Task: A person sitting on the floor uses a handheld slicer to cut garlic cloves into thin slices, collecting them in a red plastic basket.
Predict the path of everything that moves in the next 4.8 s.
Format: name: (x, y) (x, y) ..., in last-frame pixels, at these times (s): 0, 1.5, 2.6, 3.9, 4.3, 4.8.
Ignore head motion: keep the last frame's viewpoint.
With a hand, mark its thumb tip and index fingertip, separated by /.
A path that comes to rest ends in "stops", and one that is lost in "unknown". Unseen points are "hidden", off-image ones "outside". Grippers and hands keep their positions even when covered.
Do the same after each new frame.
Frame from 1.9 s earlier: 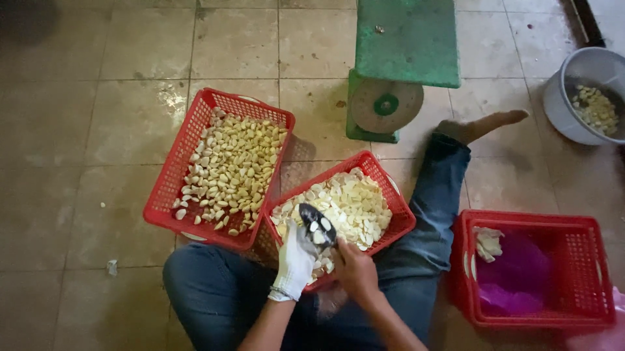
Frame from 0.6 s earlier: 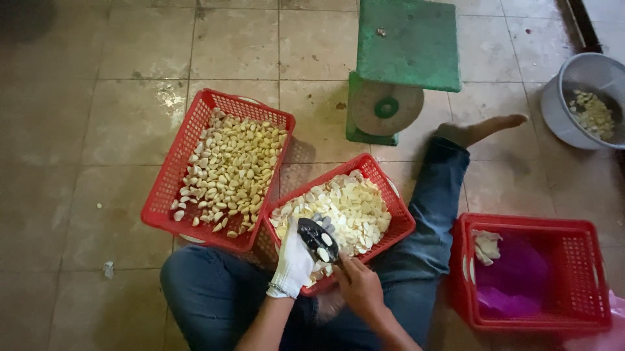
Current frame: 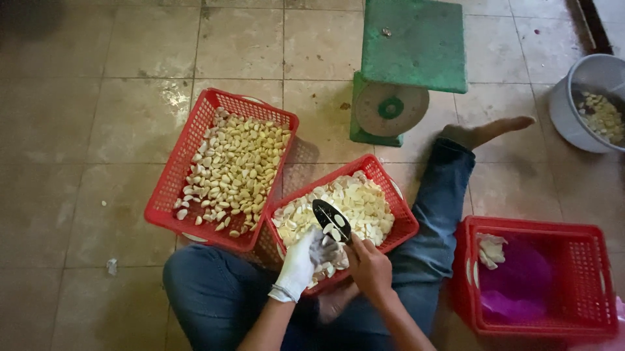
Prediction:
black handheld slicer: (333, 221) (345, 217) (327, 227) (320, 222) (317, 240) (318, 234)
left hand: (313, 229)/(326, 234) (260, 191)/(257, 178) (298, 237)/(312, 233) (295, 226)/(313, 225) (293, 218)/(315, 216) (300, 223)/(314, 224)
right hand: (347, 248)/(354, 234) (353, 250)/(360, 237) (337, 260)/(343, 247) (334, 249)/(340, 236) (333, 263)/(338, 249) (334, 258)/(340, 244)

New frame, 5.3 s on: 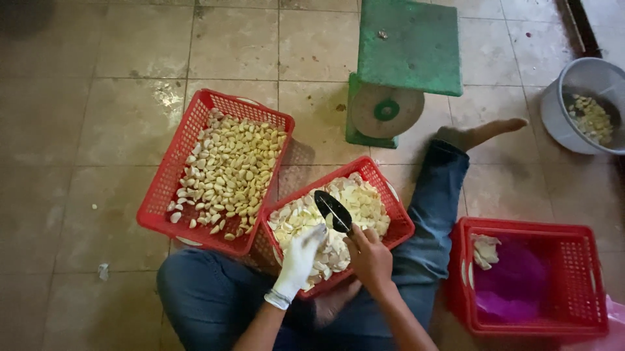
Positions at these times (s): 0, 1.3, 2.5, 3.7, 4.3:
black handheld slicer: (334, 213) (356, 214) (325, 219) (314, 234) (318, 231)
left hand: (318, 235)/(324, 226) (276, 152)/(273, 154) (316, 256)/(326, 244) (287, 225)/(306, 222) (291, 226)/(310, 225)
right hand: (348, 240)/(354, 225) (365, 245)/(373, 229) (326, 257)/(333, 240) (327, 261)/(332, 249) (330, 256)/(335, 245)

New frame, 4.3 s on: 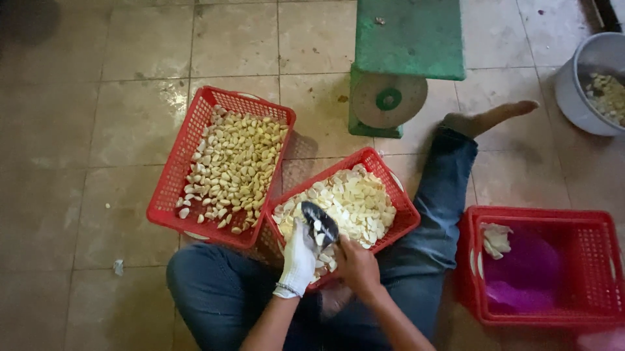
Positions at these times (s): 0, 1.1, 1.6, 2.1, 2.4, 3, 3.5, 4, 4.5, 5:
black handheld slicer: (321, 224) (317, 230) (321, 216) (321, 211) (326, 208) (345, 205) (354, 207) (352, 207) (352, 209) (316, 221)
left hand: (295, 220)/(314, 219) (296, 218)/(313, 212) (300, 218)/(311, 226) (310, 216)/(320, 225) (329, 225)/(331, 234) (329, 228)/(329, 223) (272, 157)/(272, 144) (280, 143)/(276, 146) (259, 174)/(256, 170) (283, 204)/(292, 195)
right hand: (335, 249)/(340, 238) (331, 256)/(339, 243) (335, 242)/(341, 229) (334, 239)/(342, 223) (343, 235)/(348, 218) (359, 235)/(365, 219) (366, 237)/(373, 221) (363, 236)/(370, 220) (363, 239)/(370, 225) (334, 255)/(337, 240)

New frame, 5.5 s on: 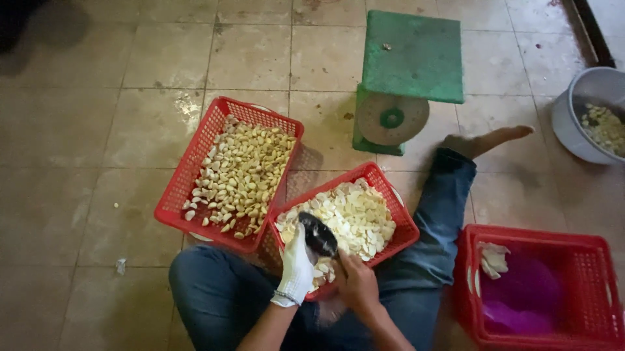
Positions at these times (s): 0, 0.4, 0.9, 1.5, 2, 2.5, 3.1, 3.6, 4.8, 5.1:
black handheld slicer: (319, 236) (318, 242) (326, 228) (322, 236) (322, 233) (337, 224) (347, 225) (349, 225) (317, 234) (333, 227)
left hand: (298, 228)/(312, 223) (297, 229)/(313, 228) (300, 231)/(320, 230) (298, 228)/(318, 228) (303, 231)/(307, 240) (325, 246)/(321, 235) (321, 251)/(321, 240) (262, 202)/(262, 198) (315, 259)/(326, 255) (301, 242)/(316, 238)
right hand: (334, 265)/(339, 250) (333, 270)/(338, 255) (337, 259)/(342, 250) (335, 264)/(340, 251) (336, 261)/(342, 248) (350, 252)/(356, 236) (359, 253)/(366, 238) (360, 254)/(365, 239) (329, 266)/(333, 255) (338, 263)/(342, 257)

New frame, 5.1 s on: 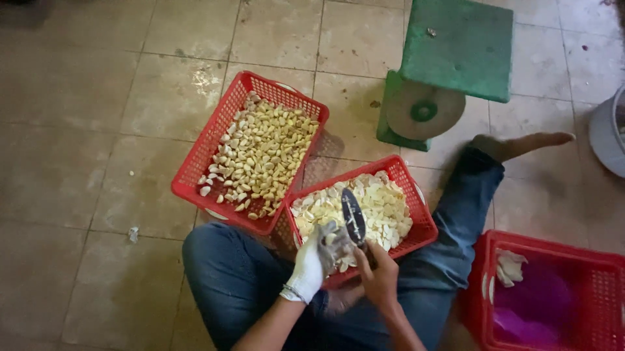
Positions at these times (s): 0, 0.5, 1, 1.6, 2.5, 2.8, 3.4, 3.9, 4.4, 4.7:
black handheld slicer: (353, 218) (341, 221) (338, 230) (337, 229) (357, 214) (354, 215) (369, 215) (371, 215) (370, 215) (349, 212)
left hand: (317, 229)/(333, 226) (310, 221)/(336, 219) (311, 215)/(335, 213) (313, 216)/(333, 218) (334, 230)/(342, 224) (358, 245)/(357, 220) (268, 197)/(270, 187) (278, 165)/(279, 160) (274, 173)/(272, 165) (309, 227)/(315, 220)
right hand: (355, 256)/(360, 249) (350, 254)/(356, 240) (349, 261)/(353, 252) (349, 260)/(357, 245) (367, 244)/(377, 229) (366, 246)/(375, 229) (378, 246)/(386, 231) (378, 247)/(387, 231) (376, 249)/(385, 235) (343, 251)/(350, 241)

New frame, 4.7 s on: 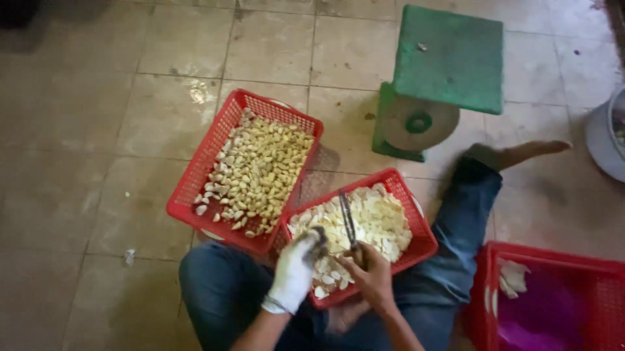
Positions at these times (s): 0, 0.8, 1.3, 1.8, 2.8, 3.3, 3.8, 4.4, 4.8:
black handheld slicer: (349, 222) (349, 232) (335, 251) (332, 242) (334, 233) (329, 243) (338, 223) (346, 221) (358, 223)
left hand: (309, 239)/(316, 231) (344, 265)/(347, 246) (301, 233)/(325, 227) (308, 232)/(327, 230) (311, 230)/(328, 224) (306, 225)/(328, 220) (314, 225)/(326, 225) (315, 223)/(336, 224) (357, 251)/(352, 227)
right hand: (344, 262)/(351, 251) (352, 276)/(356, 253) (352, 284)/(354, 269) (345, 273)/(350, 259) (345, 264)/(352, 251) (343, 272)/(351, 258) (346, 252)/(354, 240) (353, 249)/(362, 236) (364, 254)/(375, 239)

